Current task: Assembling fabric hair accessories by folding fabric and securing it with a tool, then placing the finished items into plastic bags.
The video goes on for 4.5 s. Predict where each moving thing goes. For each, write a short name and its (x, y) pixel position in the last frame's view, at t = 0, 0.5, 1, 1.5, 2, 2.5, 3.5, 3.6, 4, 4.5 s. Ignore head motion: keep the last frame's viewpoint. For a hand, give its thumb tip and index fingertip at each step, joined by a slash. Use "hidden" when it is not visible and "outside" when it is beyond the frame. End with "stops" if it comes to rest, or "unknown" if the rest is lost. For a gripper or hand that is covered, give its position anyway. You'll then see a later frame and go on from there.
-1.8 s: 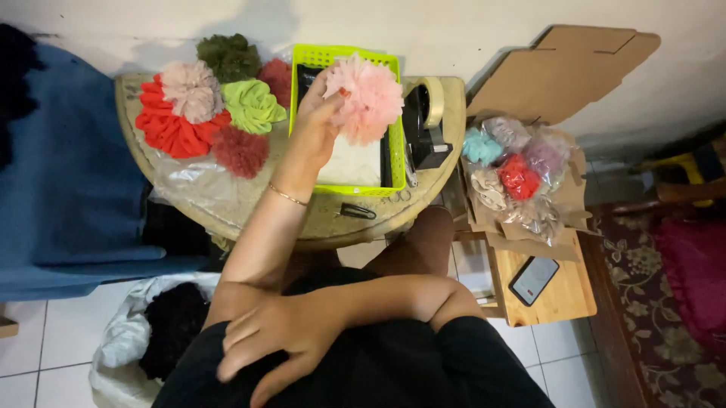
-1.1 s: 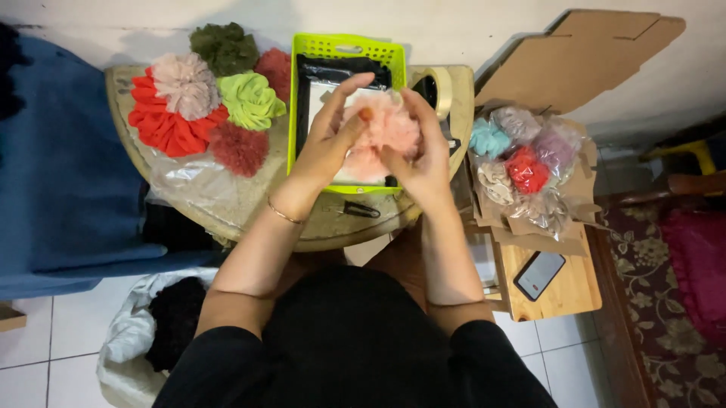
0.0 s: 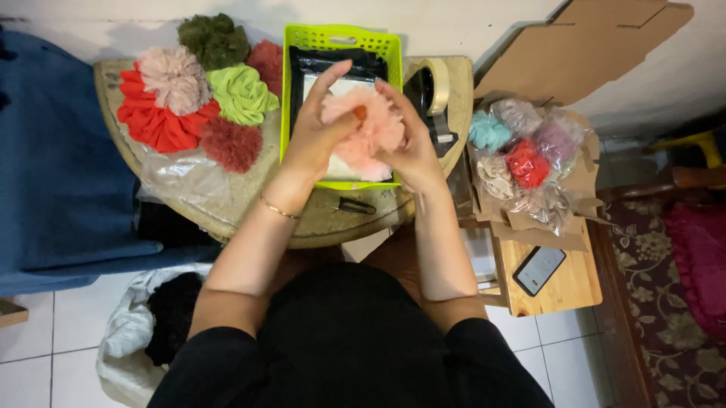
light pink fluffy scrunchie: (364, 131) (434, 90) (412, 124) (408, 133) (404, 130) (400, 126) (381, 217) (367, 212) (361, 207) (372, 198)
left hand: (360, 118)/(349, 64) (346, 130)/(350, 86) (354, 129)/(365, 128) (330, 95)/(343, 107) (346, 151)/(352, 122) (347, 160)/(343, 147) (354, 131)/(351, 140) (354, 124)/(348, 133) (362, 120)/(352, 124) (365, 115)/(357, 123)
right hand: (376, 154)/(379, 88) (442, 93)/(452, 56) (417, 125)/(424, 92) (417, 120)/(413, 103) (423, 117)/(419, 106) (416, 113)/(412, 100) (369, 190)/(352, 177) (364, 196)/(351, 182) (355, 185)/(352, 179) (348, 161)/(355, 164)

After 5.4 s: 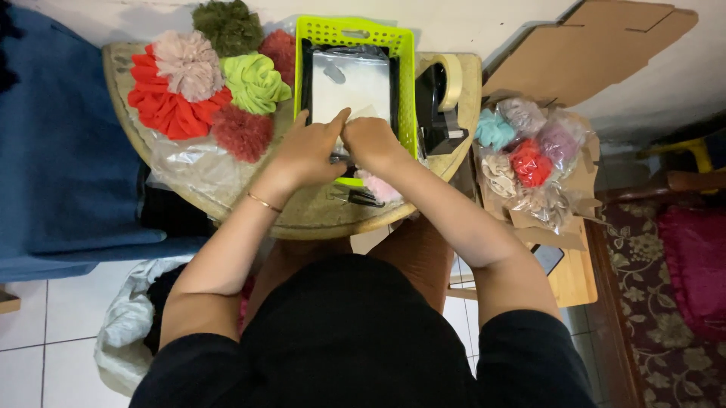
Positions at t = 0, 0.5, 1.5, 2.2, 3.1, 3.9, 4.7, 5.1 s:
light pink fluffy scrunchie: (380, 185) (387, 180) (464, 163) (408, 230) (401, 211) (380, 206) (416, 229) (391, 155)
clear plastic bag: (351, 107) (354, 107) (377, 139) (341, 169) (335, 140) (299, 142) (297, 147) (312, 147)
left hand: (340, 166)/(343, 114) (346, 148)/(350, 104) (249, 121)/(322, 119) (323, 141)/(306, 152) (353, 182)/(364, 185) (335, 157)/(365, 146) (341, 134)/(362, 132) (361, 157)/(379, 135)
right hand: (355, 143)/(358, 149) (362, 135)/(357, 136) (466, 97)/(476, 85) (409, 160)/(407, 153) (414, 156)/(402, 174) (385, 153)/(385, 161) (419, 226)/(426, 208) (369, 162)/(379, 145)

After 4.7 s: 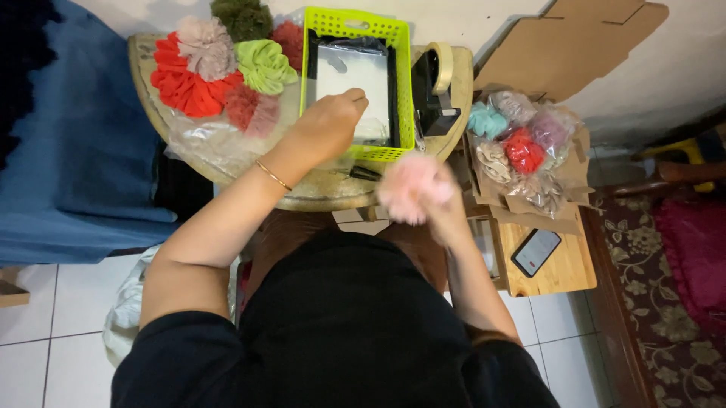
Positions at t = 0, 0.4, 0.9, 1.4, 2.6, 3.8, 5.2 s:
light pink fluffy scrunchie: (413, 188) (389, 129) (356, 112) (360, 133) (372, 145) (378, 123) (366, 129)
clear plastic bag: (304, 120) (318, 119) (351, 94) (355, 115) (379, 142) (388, 132) (371, 126)
left hand: (344, 107)/(362, 108) (362, 127)/(378, 105) (404, 155)/(405, 158) (346, 95)/(294, 28) (355, 171)/(344, 123) (385, 179)/(336, 111) (335, 130)/(359, 116)
right hand: (416, 183)/(422, 170) (369, 135)/(378, 120) (365, 145)/(367, 118) (365, 149)/(361, 109) (377, 149)/(392, 118) (364, 179)/(382, 119) (375, 167)/(365, 135)

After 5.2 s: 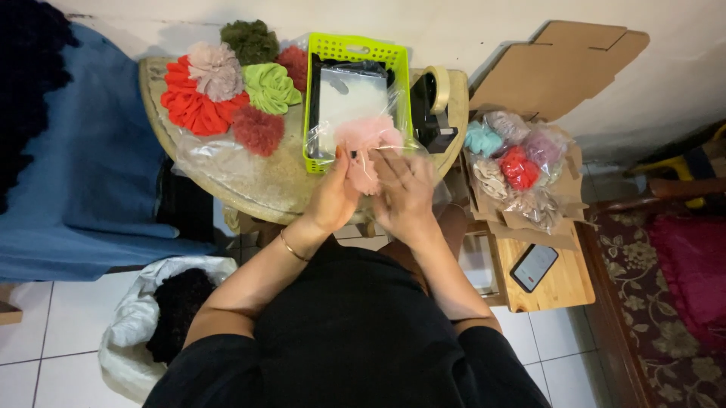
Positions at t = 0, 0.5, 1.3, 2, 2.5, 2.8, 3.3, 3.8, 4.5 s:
light pink fluffy scrunchie: (368, 147) (374, 160) (378, 143) (383, 165) (382, 163) (379, 164) (372, 158) (371, 158) (383, 150)
clear plastic bag: (372, 145) (379, 155) (389, 153) (391, 160) (388, 160) (388, 160) (384, 156) (381, 163) (386, 155)
left hand: (338, 148)/(360, 135) (350, 158)/(359, 134) (381, 172)/(382, 165) (351, 148)/(368, 136) (347, 147)/(368, 128) (344, 146)/(365, 125) (380, 177)/(363, 123) (370, 172)/(351, 119) (387, 185)/(362, 123)
right hand: (376, 183)/(367, 153) (380, 172)/(384, 144) (374, 186)/(375, 160) (385, 179)/(388, 169) (394, 196)/(364, 185) (377, 174)/(380, 166) (370, 180)/(369, 152) (378, 200)/(376, 168) (400, 174)/(389, 148)

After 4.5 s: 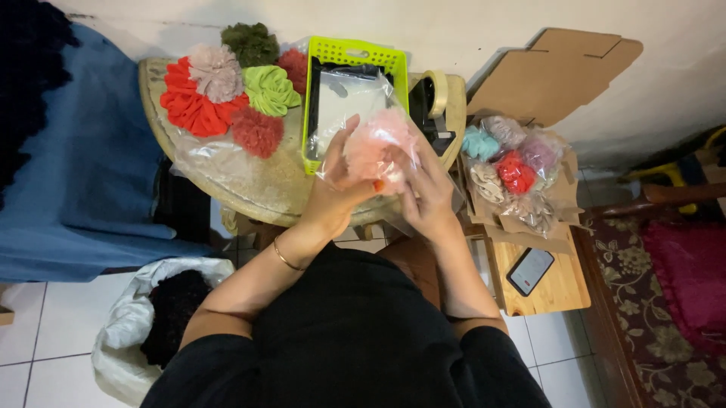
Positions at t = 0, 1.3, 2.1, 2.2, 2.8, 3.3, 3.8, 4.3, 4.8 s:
light pink fluffy scrunchie: (380, 151) (348, 150) (361, 158) (367, 168) (353, 154) (331, 134) (307, 89) (336, 137) (342, 192)
clear plastic bag: (383, 155) (351, 147) (366, 173) (372, 183) (358, 170) (338, 146) (308, 109) (336, 122) (348, 179)
left hand: (384, 186)/(359, 124) (354, 153)/(349, 140) (369, 178)/(361, 154) (366, 191)/(368, 161) (351, 176)/(353, 154) (326, 152)/(333, 136) (273, 88)/(291, 73) (340, 166)/(307, 83) (322, 159)/(320, 160)
right hand: (397, 174)/(387, 148) (371, 182)/(369, 148) (423, 169)/(470, 79) (391, 153)/(424, 65) (369, 163)/(388, 72) (395, 101)/(410, 49) (343, 113)/(345, 104) (371, 97)/(367, 94) (371, 163)/(370, 162)

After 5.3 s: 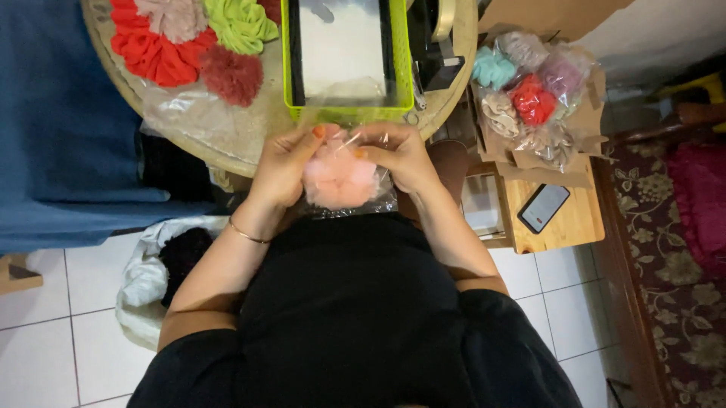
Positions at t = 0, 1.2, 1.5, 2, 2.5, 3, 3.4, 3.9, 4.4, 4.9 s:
light pink fluffy scrunchie: (341, 177) (343, 195) (344, 210) (344, 207) (349, 211) (325, 178) (320, 175) (322, 173) (333, 174) (333, 168)
clear plastic bag: (346, 158) (346, 191) (348, 208) (349, 207) (354, 209) (332, 178) (327, 176) (327, 174) (337, 174) (337, 169)
left hand: (320, 126)/(329, 127) (325, 154)/(336, 143) (326, 174)/(338, 166) (295, 199)/(314, 204) (342, 206)/(320, 145) (311, 187)/(282, 121) (310, 184)/(278, 120) (309, 179)/(282, 119) (318, 179)/(297, 119) (318, 177)/(297, 114)
right hand: (353, 153)/(357, 133) (374, 159)/(369, 148) (381, 167)/(373, 162) (387, 179)/(378, 188) (390, 180)/(378, 178) (465, 51)/(464, 55) (455, 50)/(456, 62) (463, 47)/(454, 53) (464, 70)/(464, 82) (452, 80)/(452, 89)

